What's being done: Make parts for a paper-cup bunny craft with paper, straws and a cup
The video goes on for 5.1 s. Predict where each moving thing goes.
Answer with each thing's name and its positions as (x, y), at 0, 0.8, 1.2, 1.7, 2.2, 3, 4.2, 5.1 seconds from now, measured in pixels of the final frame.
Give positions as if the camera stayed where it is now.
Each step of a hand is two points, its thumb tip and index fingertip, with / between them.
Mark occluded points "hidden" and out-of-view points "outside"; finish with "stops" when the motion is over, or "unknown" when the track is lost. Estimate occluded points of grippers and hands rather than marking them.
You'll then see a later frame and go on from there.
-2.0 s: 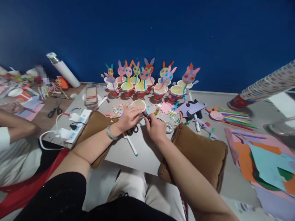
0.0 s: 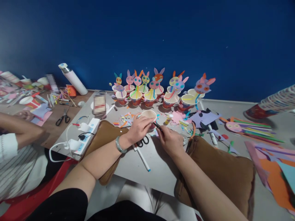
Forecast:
red paper cup with white interior: (148, 118) (155, 129) (162, 123) (163, 121) (159, 123) (157, 124) (149, 117) (151, 119)
small black thread snips: (157, 126) (168, 125) (177, 125) (168, 132) (168, 135) (169, 133) (159, 129) (159, 127)
left hand: (151, 123)/(155, 119) (148, 123)/(149, 121) (154, 124)/(153, 116) (157, 132)/(156, 116) (154, 126)/(154, 116) (156, 131)/(155, 117) (152, 123)/(149, 112) (153, 127)/(150, 115)
right hand: (158, 129)/(159, 130) (159, 129)/(166, 134) (162, 126)/(173, 131) (158, 130)/(164, 127) (160, 131)/(162, 130) (157, 130)/(161, 124) (155, 131)/(161, 137) (157, 130)/(160, 137)

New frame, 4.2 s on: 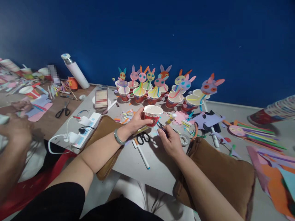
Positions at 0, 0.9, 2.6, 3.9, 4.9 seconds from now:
red paper cup with white interior: (153, 115) (155, 117) (153, 122) (154, 117) (154, 121)
small black thread snips: (162, 127) (162, 126) (158, 130) (161, 126) (173, 124)
left hand: (155, 121)/(153, 110) (156, 124)/(153, 113) (150, 115)/(153, 117) (153, 122)/(151, 122) (152, 127)/(152, 125)
right hand: (158, 129)/(163, 136) (159, 128)/(162, 136) (156, 131)/(159, 135) (158, 128)/(160, 133) (169, 126)/(168, 130)

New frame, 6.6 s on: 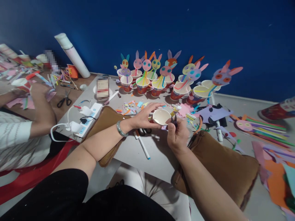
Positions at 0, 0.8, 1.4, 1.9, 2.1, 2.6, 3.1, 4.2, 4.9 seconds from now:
red paper cup with white interior: (161, 117) (162, 118) (162, 118) (162, 118) (162, 118) (162, 116) (157, 109) stops
small black thread snips: (175, 121) (177, 119) (176, 119) (177, 117) (177, 117) (177, 117) (164, 120) (162, 118) (162, 118)
left hand: (162, 129)/(166, 105) (162, 128)/(163, 114) (161, 127)/(160, 119) (157, 126)/(159, 123) (157, 126)/(159, 123) (159, 121)/(158, 119) (154, 113)/(154, 112) (156, 114)/(154, 108) (156, 113)/(153, 114)
right hand: (169, 123)/(168, 123) (171, 122)/(170, 122) (170, 121)/(170, 123) (171, 120)/(170, 122) (171, 120)/(170, 121) (173, 121)/(172, 122) (159, 122)/(162, 126) stops

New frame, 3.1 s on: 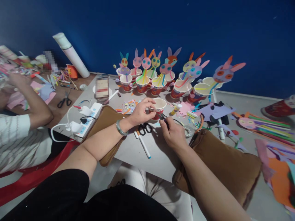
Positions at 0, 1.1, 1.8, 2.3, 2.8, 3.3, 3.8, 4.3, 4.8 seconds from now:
left hand: (154, 112)/(154, 111) (156, 113)/(154, 106) (156, 112)/(153, 113) (155, 112)/(153, 114) (156, 113)/(155, 114) (156, 113)/(155, 115) (157, 113)/(155, 116) (157, 114)/(155, 116) (163, 120)/(153, 92)
right hand: (160, 121)/(163, 125) (160, 120)/(163, 126) (160, 120)/(163, 126) (160, 120)/(163, 126) (160, 119)/(165, 127) (160, 120)/(164, 127) (160, 120)/(164, 127) (160, 119)/(165, 127) (167, 114)/(167, 126)

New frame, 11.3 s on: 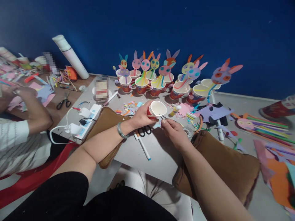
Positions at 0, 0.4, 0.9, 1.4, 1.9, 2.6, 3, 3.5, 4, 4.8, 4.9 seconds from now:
left hand: (160, 120)/(158, 103) (160, 121)/(158, 103) (160, 120)/(157, 103) (161, 120)/(157, 104) (161, 121)/(157, 104) (161, 121)/(157, 104) (160, 119)/(157, 101) (156, 115)/(159, 105) (161, 117)/(151, 92) (160, 117)/(155, 102) (160, 117)/(155, 101)

